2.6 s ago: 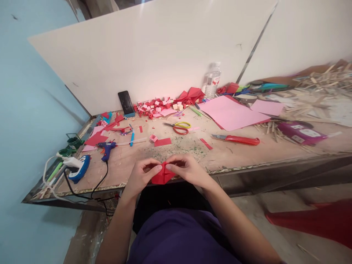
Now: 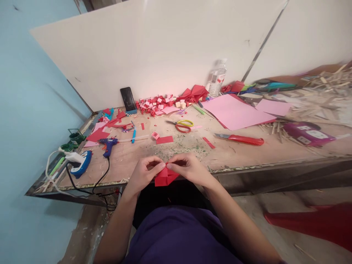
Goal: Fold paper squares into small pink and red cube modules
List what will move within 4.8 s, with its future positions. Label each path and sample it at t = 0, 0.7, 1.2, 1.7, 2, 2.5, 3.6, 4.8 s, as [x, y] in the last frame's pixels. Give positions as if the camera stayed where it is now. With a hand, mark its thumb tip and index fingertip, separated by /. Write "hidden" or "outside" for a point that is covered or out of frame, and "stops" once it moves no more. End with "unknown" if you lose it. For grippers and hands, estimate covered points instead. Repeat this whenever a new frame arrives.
red origami paper: [166, 177] [168, 172] [168, 171] [165, 167] [164, 169] [164, 173] [162, 171] [163, 154]
left hand: [165, 164]/[165, 168] [165, 165]/[167, 169] [164, 163]/[164, 171] [161, 160]/[162, 167] [162, 161]/[165, 163] [163, 161]/[165, 165] [160, 155]/[162, 159] [155, 152]/[155, 155]
right hand: [165, 165]/[166, 169] [167, 162]/[167, 166] [168, 160]/[168, 165] [166, 162]/[169, 169] [166, 164]/[169, 172] [164, 164]/[164, 169] [166, 161]/[168, 168] [172, 152]/[170, 160]

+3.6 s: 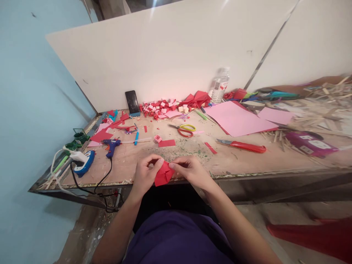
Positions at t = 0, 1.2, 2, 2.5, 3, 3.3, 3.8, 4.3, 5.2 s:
red origami paper: [164, 174] [166, 157] [167, 157] [164, 179] [160, 176] [167, 161] [165, 161] stops
left hand: [163, 158]/[164, 162] [157, 155]/[157, 157] [159, 156]/[159, 153] [166, 165]/[167, 157] [159, 154]/[161, 156] [169, 172]/[163, 150] [166, 165]/[157, 155] [169, 169]/[161, 160] [165, 164]/[165, 165]
right hand: [168, 164]/[170, 172] [175, 156]/[173, 164] [177, 157]/[169, 156] [172, 160]/[170, 166] [162, 179]/[162, 176] [172, 158]/[173, 165] [177, 158]/[173, 164] [168, 165]/[168, 169] [171, 164]/[168, 167]

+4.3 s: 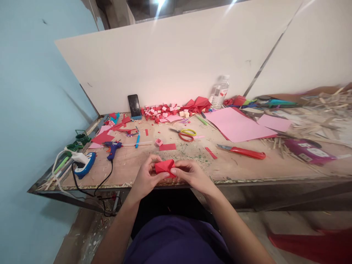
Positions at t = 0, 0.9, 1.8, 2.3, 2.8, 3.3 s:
left hand: [170, 172]/[162, 163] [166, 167]/[166, 169] [170, 171]/[170, 166] [168, 167]/[170, 163] [169, 172]/[170, 175] [169, 171]/[171, 173]
right hand: [169, 169]/[169, 173] [172, 168]/[169, 171] [169, 167]/[170, 172] [168, 169]/[168, 172] [171, 166]/[172, 171] [172, 163]/[176, 173]

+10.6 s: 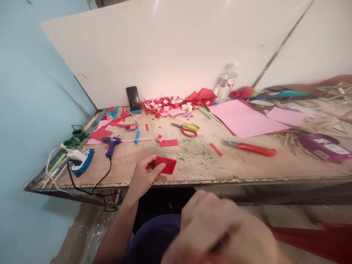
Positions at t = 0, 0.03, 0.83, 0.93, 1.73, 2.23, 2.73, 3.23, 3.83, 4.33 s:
red origami paper: [166, 165] [165, 164] [165, 164] [165, 165] [167, 171] [168, 172] [167, 177] [170, 165] [168, 164] [166, 165]
left hand: [165, 162]/[165, 164] [165, 162]/[165, 164] [164, 161]/[167, 162] [164, 161]/[167, 163] [162, 161]/[165, 168] [164, 161]/[167, 169] [166, 164]/[168, 170] [174, 172]/[174, 164] [169, 165]/[170, 164] [167, 163]/[166, 165]
right hand: [190, 218]/[175, 191] [190, 218]/[175, 191] [167, 163]/[168, 170] [168, 163]/[168, 170] [169, 165]/[170, 169] [170, 163]/[171, 170] [167, 167]/[168, 175] [175, 156]/[173, 161] [169, 164]/[170, 168] [169, 165]/[169, 170]

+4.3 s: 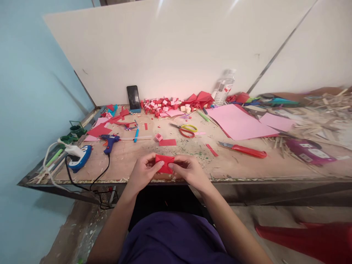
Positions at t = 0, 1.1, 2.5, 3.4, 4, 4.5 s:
left hand: [165, 161]/[165, 163] [163, 163]/[164, 165] [165, 163]/[165, 154] [161, 159]/[163, 161] [163, 159]/[164, 161] [161, 157]/[163, 165]
right hand: [168, 163]/[167, 168] [171, 158]/[163, 161] [168, 161]/[166, 161] [168, 163]/[165, 165] [166, 166]/[163, 170] [165, 166]/[166, 174]

